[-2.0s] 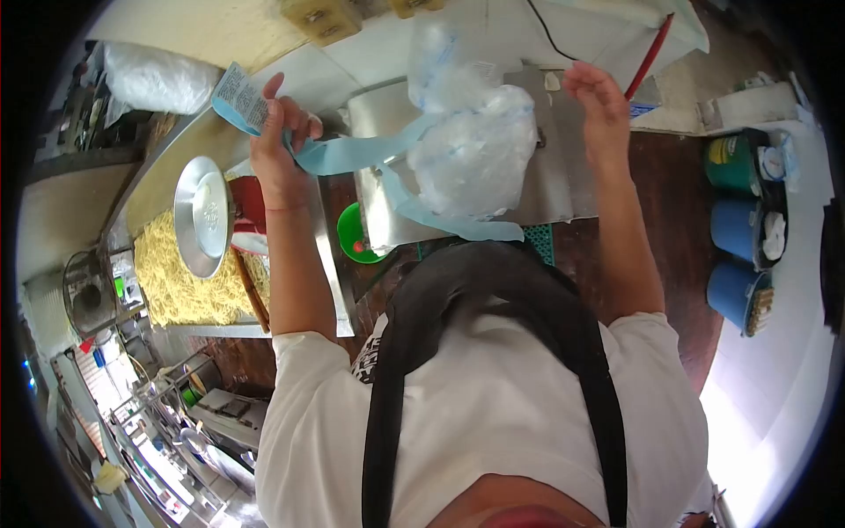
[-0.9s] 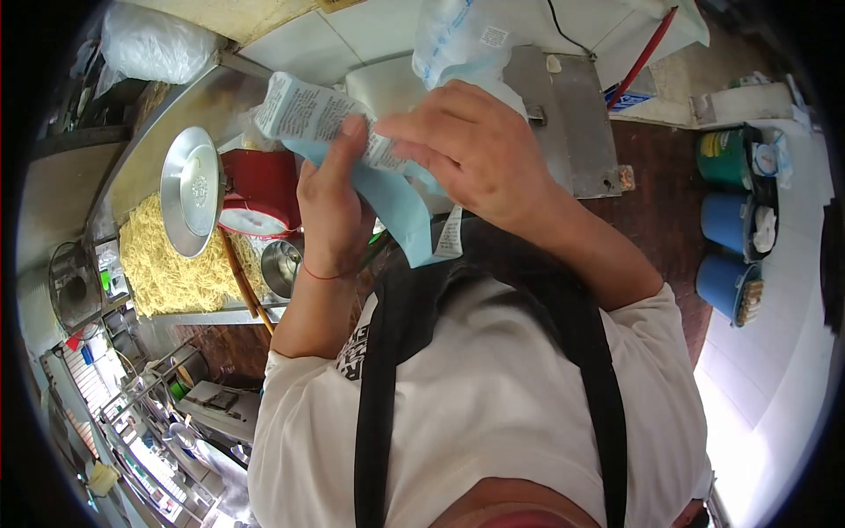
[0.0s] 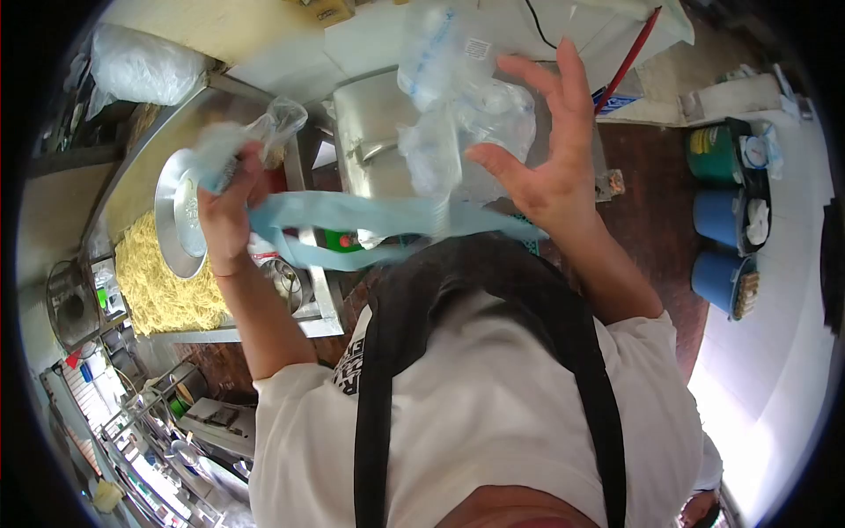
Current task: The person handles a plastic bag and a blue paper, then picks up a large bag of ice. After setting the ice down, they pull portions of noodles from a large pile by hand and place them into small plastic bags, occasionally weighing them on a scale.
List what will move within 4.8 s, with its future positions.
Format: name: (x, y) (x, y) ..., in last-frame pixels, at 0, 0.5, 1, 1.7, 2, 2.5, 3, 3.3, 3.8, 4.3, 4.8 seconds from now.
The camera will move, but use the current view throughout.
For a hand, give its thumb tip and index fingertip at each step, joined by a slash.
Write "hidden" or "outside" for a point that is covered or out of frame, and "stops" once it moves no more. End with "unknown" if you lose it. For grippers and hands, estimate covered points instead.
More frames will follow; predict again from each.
blue paper strip of printed labels: (317, 211) (405, 165) (408, 132) (492, 139) (488, 130) (478, 131) (476, 125) (476, 129) (351, 108) (414, 94) (396, 104)
small white printed sticker: (478, 130) (527, 83) (532, 100) (562, 136) (528, 166) (504, 149) (506, 150) (514, 154) (483, 128) hidden hidden
single clear plastic bag: (469, 143) (463, 148) (467, 156) (504, 165) (504, 165) (498, 163) (495, 159) (503, 159) (493, 112) (535, 170) (573, 157)
left hand: (254, 163)/(260, 146) (443, 176)/(434, 158) (431, 151)/(425, 128) (474, 136)/(507, 111) (477, 142)/(479, 118) (477, 143)/(476, 123) (478, 136)/(473, 117) (480, 138)/(478, 117) (388, 77)/(385, 64) (457, 129)/(433, 82) (411, 118)/(405, 89)
right hand: (470, 157)/(550, 44) (460, 178)/(521, 96) (465, 180)/(525, 109) (570, 152)/(581, 129) (556, 160)/(539, 156) (521, 136)/(529, 123) (488, 164)/(534, 114) (523, 143)/(554, 102) (548, 124)/(548, 110) (559, 127)/(546, 88) (611, 82)/(577, 55)

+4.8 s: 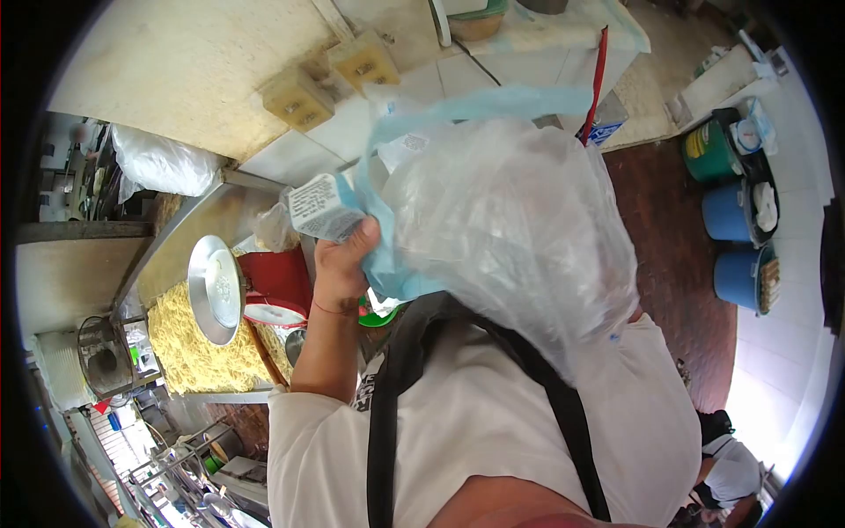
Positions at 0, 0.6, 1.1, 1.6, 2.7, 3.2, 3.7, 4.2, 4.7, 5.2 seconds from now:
blue paper strip of printed labels: (359, 211) (298, 153) (357, 55) (366, 153) (352, 212) (314, 311) (215, 346) (200, 329) (521, 38) (603, 30)
single clear plastic bag: (508, 224) (424, 256) (389, 127) (414, 133) (412, 143) (412, 143) (412, 143) hidden hidden hidden
left hand: (369, 223)/(367, 195) (313, 196)/(325, 177) (362, 137)/(370, 124) (383, 158)/(378, 152) (341, 209)/(358, 200) (323, 251)/(353, 244) (212, 210)/(237, 184) (383, 207)/(378, 156) (501, 40)/(522, 31) outside/(535, 2)
right hand: (531, 146)/(500, 128) (483, 182)/(466, 157) (425, 108)/(417, 106) (440, 131)/(446, 120) (475, 212)/(484, 147) (406, 306)/(396, 206) (381, 264)/(371, 256) (370, 201)/(363, 174) (505, 87)/(498, 74) (549, 30)/(539, 26)

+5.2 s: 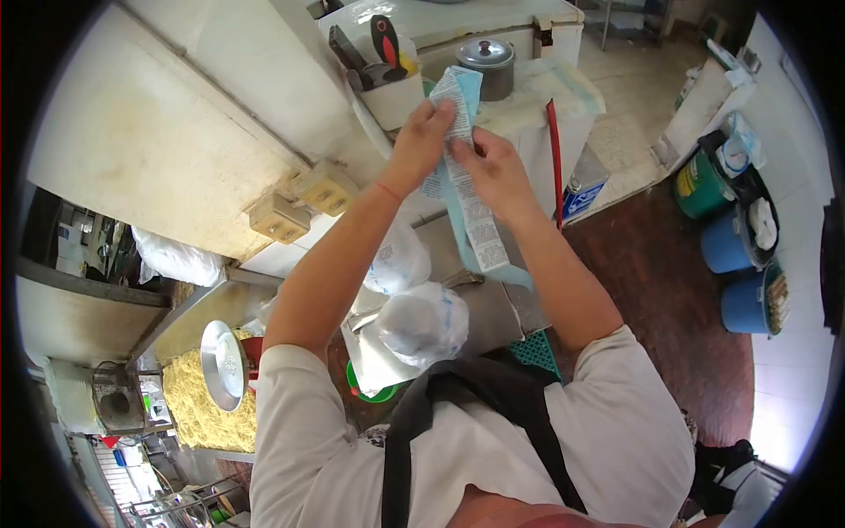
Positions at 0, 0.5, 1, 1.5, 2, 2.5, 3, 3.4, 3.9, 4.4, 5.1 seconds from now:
blue paper strip of printed labels: (462, 165) (461, 116) (448, 115) (434, 117) (421, 109) (408, 152) (410, 157) (411, 163) (411, 163) (411, 163) hidden
round bundle of plastic bags: (422, 323) (422, 323) (422, 323) (422, 323) (422, 323) (422, 323) (422, 323) (419, 319) (510, 249) (510, 209) (484, 222)
left hand: (447, 104)/(453, 111) (420, 73)/(417, 76) (417, 60)/(413, 65) (412, 55)/(407, 59) (413, 56)/(406, 54) (427, 67)/(423, 70) (435, 154)/(427, 150) (405, 318)/(388, 298) (505, 218)/(490, 203) (498, 226)/(485, 201) (368, 412)/(365, 396)
right hand: (455, 149)/(452, 142) (459, 92)/(472, 78) (447, 91)/(447, 91) (442, 90)/(443, 91) (437, 94)/(442, 94) (433, 98)/(427, 93) (461, 186)/(456, 178) (486, 321)/(479, 307) (545, 253)/(541, 249) (531, 246)/(530, 243) (346, 249)/(350, 216)

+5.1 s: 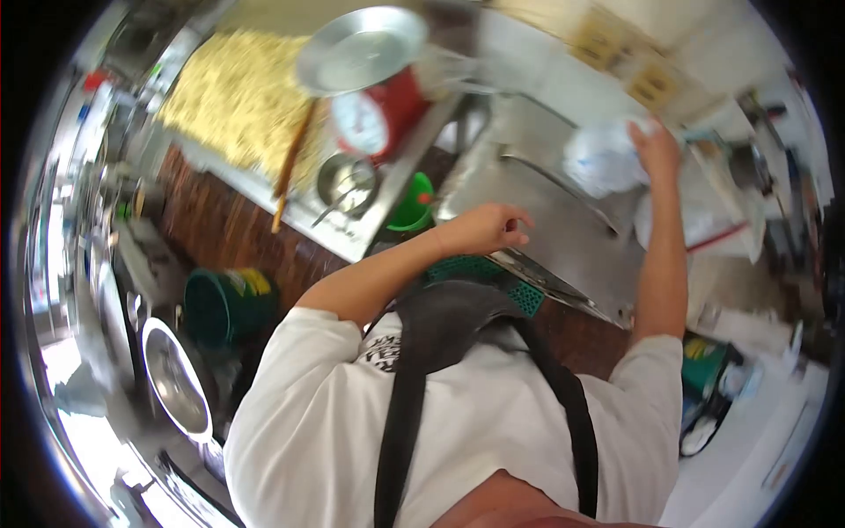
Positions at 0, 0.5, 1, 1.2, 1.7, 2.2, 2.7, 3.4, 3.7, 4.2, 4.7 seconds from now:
bundle of labelled plastic bags: (610, 156) (561, 173) (289, 257) (246, 240) (237, 192) (272, 166) (284, 168) stops
pair of long wooden sticks: (293, 161) (293, 161) (294, 150) (297, 148) (305, 136) (206, 164) (172, 99) (146, 99) (161, 100) (173, 94) (173, 94)
left hand: (523, 240)/(528, 225) (371, 265)/(371, 254) (279, 208)/(272, 186) (271, 203)/(268, 185) (280, 173)/(275, 161) (154, 205)/(170, 190) (147, 137)/(159, 115) (140, 140)/(139, 126) (151, 130)/(151, 120) (166, 110)/(167, 99) (170, 110)/(171, 105)
right hand: (631, 124)/(649, 114) (594, 127)/(611, 116) (285, 228)/(298, 209) (233, 224)/(242, 211) (213, 174)/(223, 167) (242, 140)/(260, 125) (152, 168)/(164, 150) (178, 120)/(185, 112) (167, 117)/(174, 110) stops

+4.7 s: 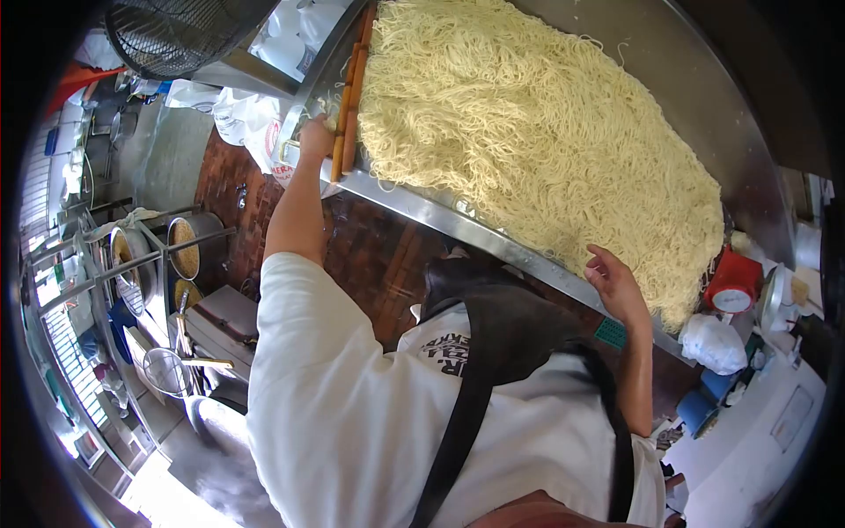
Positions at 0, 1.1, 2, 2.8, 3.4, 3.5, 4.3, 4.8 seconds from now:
single clear plastic bag: hidden hidden hidden hidden (717, 353) (718, 352) (733, 295) (711, 296)
small clump of yellow noodles: (314, 121) (617, 255) (589, 514) hidden hidden hidden hidden hidden
left hand: (330, 128)/(326, 115) (626, 260)/(645, 238) (685, 421)/(701, 404) (683, 372)/(697, 349) (620, 227)/(619, 199) (626, 214)/(624, 187) (731, 308)/(724, 297) (717, 293)/(708, 284)
right hand: (588, 273)/(591, 250) (650, 251)/(633, 233) (586, 523)/(591, 517) (658, 398)/(660, 390) (728, 380)/(733, 376) (732, 377)/(736, 374) (735, 361)/(743, 355) (732, 348)/(738, 349)

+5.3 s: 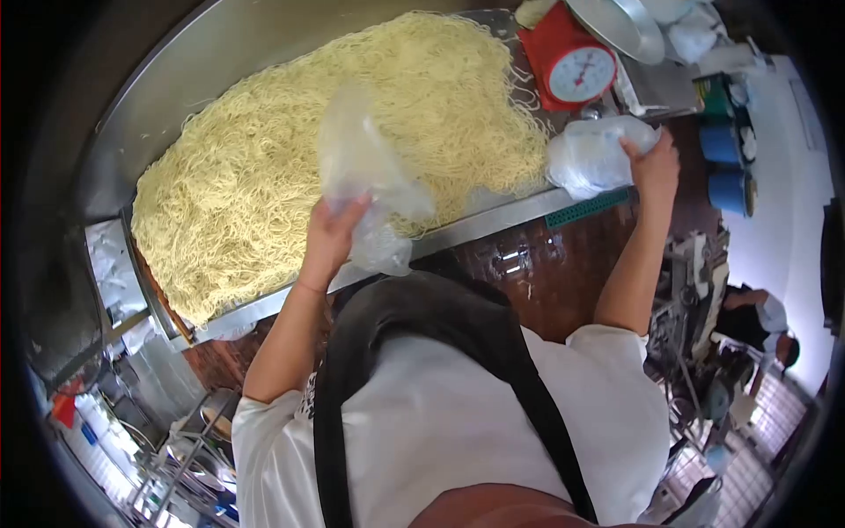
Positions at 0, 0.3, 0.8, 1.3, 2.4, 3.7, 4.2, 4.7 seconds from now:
single clear plastic bag: (367, 178) (402, 206) (266, 247) (238, 260) (185, 153) (214, 349) (193, 355) (192, 351)
large pile of yellow noodles: (337, 158) (337, 158) (337, 158) (337, 158) (266, 181) (264, 196) (235, 206) (207, 218)
left hand: (367, 197)/(370, 188) (378, 235)/(380, 210) (221, 252)/(218, 251) (178, 274)/(174, 256) (136, 182)/(144, 179) (179, 326)/(171, 328) (165, 331)/(161, 329) (165, 332)/(160, 330)
right hand: (629, 136)/(667, 128) (413, 203)/(400, 158) (235, 271)/(223, 260) (292, 187)/(277, 166) (231, 155)/(242, 119) (284, 145)/(279, 122) (167, 218)/(161, 200) (152, 236)/(136, 213)

